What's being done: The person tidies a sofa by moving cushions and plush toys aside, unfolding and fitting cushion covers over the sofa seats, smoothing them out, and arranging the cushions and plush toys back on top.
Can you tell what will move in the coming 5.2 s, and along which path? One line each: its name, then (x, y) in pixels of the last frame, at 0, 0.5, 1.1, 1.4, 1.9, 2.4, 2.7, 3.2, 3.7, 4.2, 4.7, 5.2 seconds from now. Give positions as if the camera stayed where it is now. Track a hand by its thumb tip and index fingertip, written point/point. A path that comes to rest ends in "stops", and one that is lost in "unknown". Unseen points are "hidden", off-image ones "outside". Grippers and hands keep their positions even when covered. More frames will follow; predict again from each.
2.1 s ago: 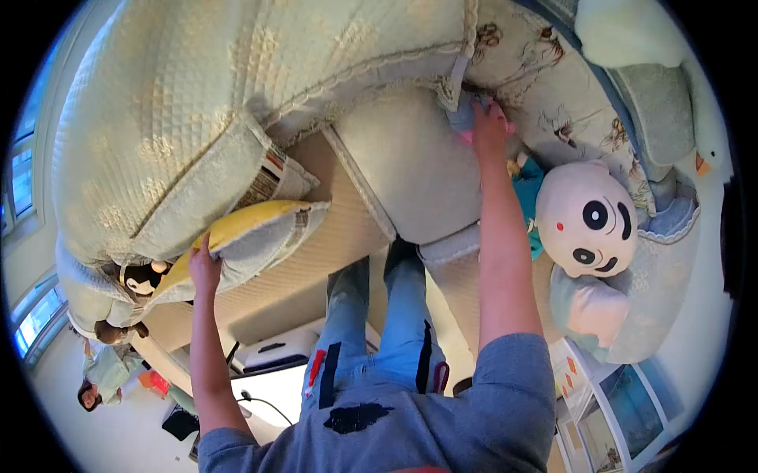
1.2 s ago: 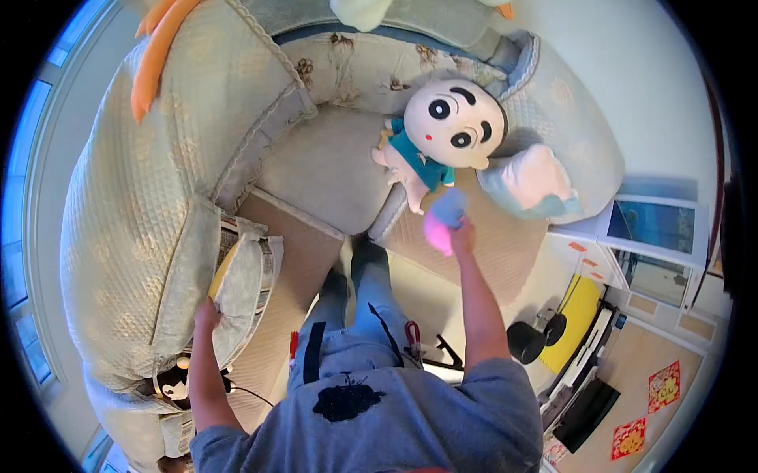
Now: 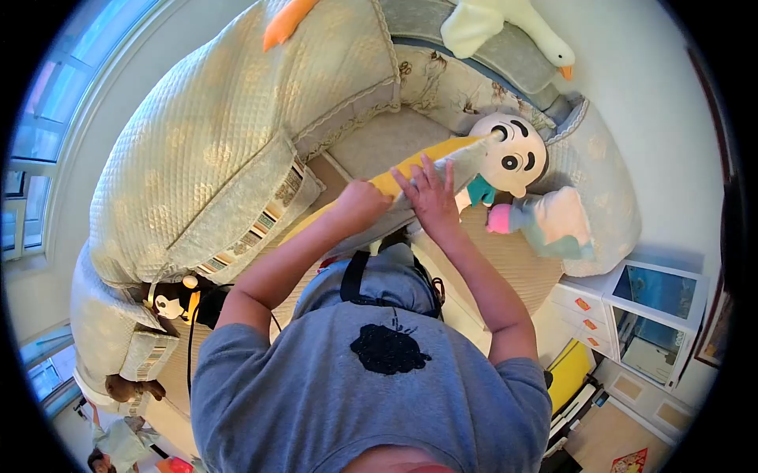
gray cushion with yellow back: (391, 195) (397, 160) (387, 119) (381, 115) (376, 119) stops
left hand: (376, 208)/(386, 201) (338, 178)/(335, 149) (334, 106)/(332, 93) (363, 140)/(352, 125) (275, 208)/(263, 196) (224, 214)/(208, 197) (229, 220)/(221, 210) (220, 214)/(211, 193) (214, 302)/(206, 301) (207, 321)/(197, 310) (198, 309)/(198, 308) (180, 305)/(185, 303)
right hand: (418, 194)/(400, 173) (443, 144)/(437, 140) (447, 94)/(443, 86) (429, 133)/(426, 114) (418, 155)/(407, 143) (367, 224)/(365, 213) (394, 258)/(398, 249) (345, 265)/(346, 253) (406, 333)/(408, 328) (330, 366)/(335, 357) (302, 376)/(304, 367) (289, 365)/(291, 355)

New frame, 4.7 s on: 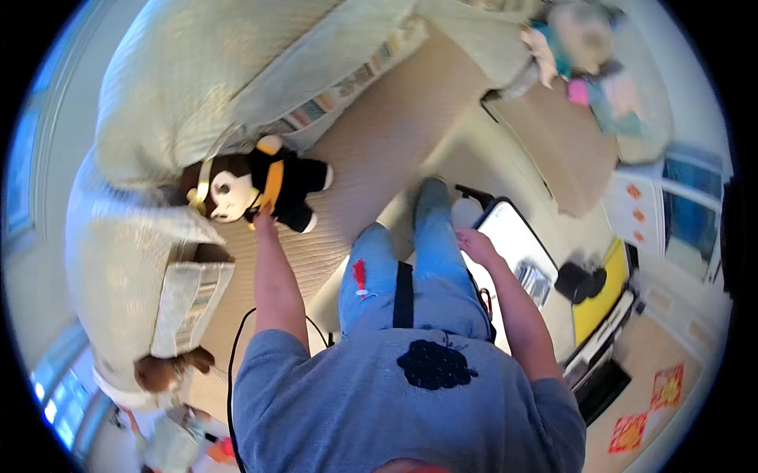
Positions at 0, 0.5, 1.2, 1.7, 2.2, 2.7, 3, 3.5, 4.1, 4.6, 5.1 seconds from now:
monkey plush in black outfit: (255, 186) (255, 187) (274, 208) (230, 196) (221, 168) stops
Shin-chan plush doll: (571, 41) (571, 41) (571, 41) (571, 41) (571, 41) (571, 41) (571, 41) (573, 44) (549, 28) (542, 8) outside
left hand: (266, 204)/(264, 204) (244, 196)/(248, 196) (257, 233)/(258, 231) (212, 205)/(215, 204) (297, 113)/(295, 113) (532, 21)/(523, 14) (568, 27)/(560, 16) (592, 30)/(595, 17) (579, 15)/(575, 6) outside outside
right hand: (458, 243)/(456, 232) (442, 229)/(441, 217) (436, 218)/(436, 205) (424, 201)/(421, 188) (504, 212)/(503, 208) (559, 179)/(557, 177) (578, 141)/(574, 138) (578, 94)/(572, 95) (586, 44)/(579, 49) (573, 80)/(575, 87) (586, 92)/(593, 99)

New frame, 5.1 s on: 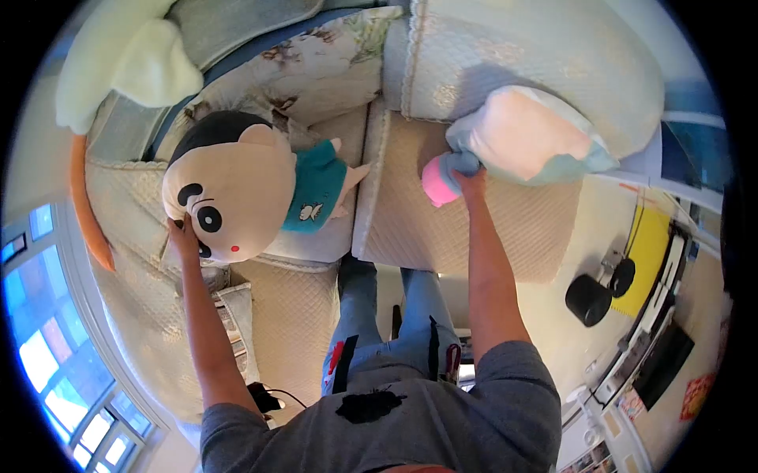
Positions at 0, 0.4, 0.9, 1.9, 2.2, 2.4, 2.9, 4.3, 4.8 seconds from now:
small pink and blue plush toy: (449, 176) (417, 199) (344, 204) (125, 250) (156, 207) (198, 181) (304, 100) outside outside
Shin-chan plush doll: (249, 186) (221, 217) (244, 202) stops
left hand: (187, 213)/(176, 212) (150, 266)/(147, 259) (181, 234)/(157, 230) (134, 273)/(107, 277) (171, 259)/(119, 241) (206, 243)/(149, 223) (270, 140)/(250, 68) (361, 188)/(357, 178) (345, 205)/(346, 195)
right hand: (453, 171)/(479, 157) (425, 205)/(435, 188) (353, 226)/(363, 200) (134, 296)/(116, 293) (155, 259)/(147, 241) (187, 226)/(215, 201) (315, 151)/(356, 78) (343, 9)/outside (526, 140)/(552, 109)

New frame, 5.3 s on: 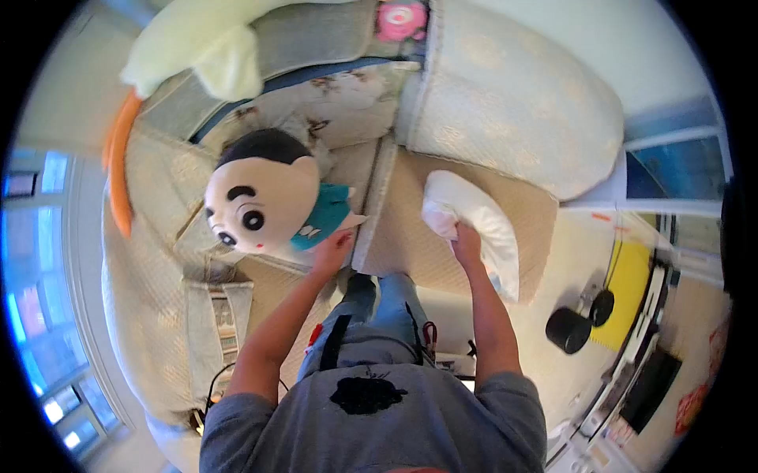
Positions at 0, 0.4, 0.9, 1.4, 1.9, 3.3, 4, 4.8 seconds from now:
pink and pale blue pillow: (476, 227) (397, 236) (207, 150) (215, 154) stops
pale blue floral quilted cover: (515, 95) (515, 95) (515, 95) (515, 95) (515, 95) (508, 110) (528, 119) (520, 136)
left hand: (350, 242)/(348, 233) (318, 248)/(307, 227) (160, 273)/(175, 248) (207, 233)/(206, 229) (329, 255)/(327, 250) (445, 159)/(435, 153) (510, 84)/(508, 89) (459, 172)/(459, 175)
right hand: (454, 236)/(456, 226) (436, 264)/(442, 241) (288, 148)/(284, 124) (292, 211)/(293, 204) (401, 265)/(399, 265) (478, 247)/(473, 249) (606, 192)/(600, 185) (562, 233)/(561, 226)

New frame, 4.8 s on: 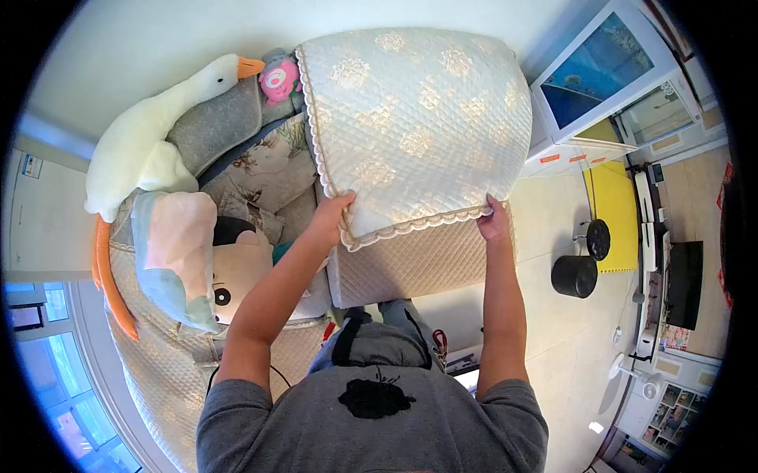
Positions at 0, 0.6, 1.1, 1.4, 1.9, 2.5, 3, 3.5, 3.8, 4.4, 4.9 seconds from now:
pale blue floral quilted cover: (415, 130) (408, 129) (406, 129) (413, 135) (427, 128) (421, 113) (414, 46) (404, 76) (405, 79) (406, 46) (400, 79)
left hand: (352, 193)/(357, 195) (357, 211)/(361, 212) (338, 182)/(343, 178) (340, 203)/(343, 198) (340, 224)/(342, 220) (340, 213)/(344, 216) (281, 53)/(286, 51) (329, 133)/(307, 123) (322, 153)/(319, 151) outside (351, 74)/(339, 56)
right hand: (489, 196)/(488, 189) (527, 192)/(518, 185) (537, 189)/(529, 181) (545, 196)/(535, 191) (556, 185)/(548, 179) (551, 156)/(554, 160) (497, 16)/(495, 11) (464, 80)/(460, 56) (477, 71)/(472, 50) outside (457, 61)/(461, 45)

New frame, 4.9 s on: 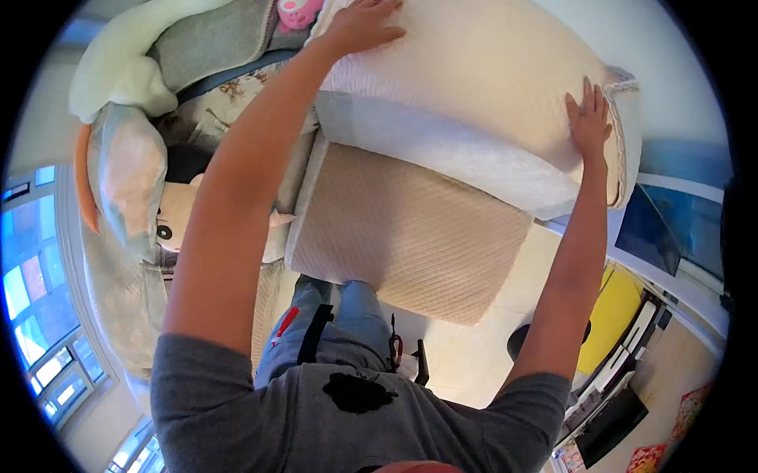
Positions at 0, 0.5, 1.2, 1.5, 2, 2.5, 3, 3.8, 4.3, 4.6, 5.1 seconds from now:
pale blue floral quilted cover: (474, 71) (450, 80) stops
beige quilted seat cover: (409, 231) (409, 231) (400, 228) (396, 232) (416, 231) (411, 245) (365, 298) (423, 339) (555, 370) (538, 368) (520, 364)
left hand: (399, 31)/outside (324, 171)/(320, 156) (306, 257)/(295, 239) (305, 261)/(297, 254) (323, 279)/(330, 282) (319, 280)/(324, 282) (313, 282)/(307, 261) (373, 326)/(385, 320) (595, 453)/(608, 449) (534, 399)/(538, 389) (552, 403)/(557, 394)
right hand: (568, 98)/(587, 81) (547, 118)/(566, 102) (358, 284)/(363, 273) (345, 280)/(350, 270) (319, 304)/(336, 286) (333, 306)/(341, 295) (290, 377)/(294, 366) (437, 444)/(441, 432) outside (513, 443)/(520, 436) (533, 446)/(540, 443)

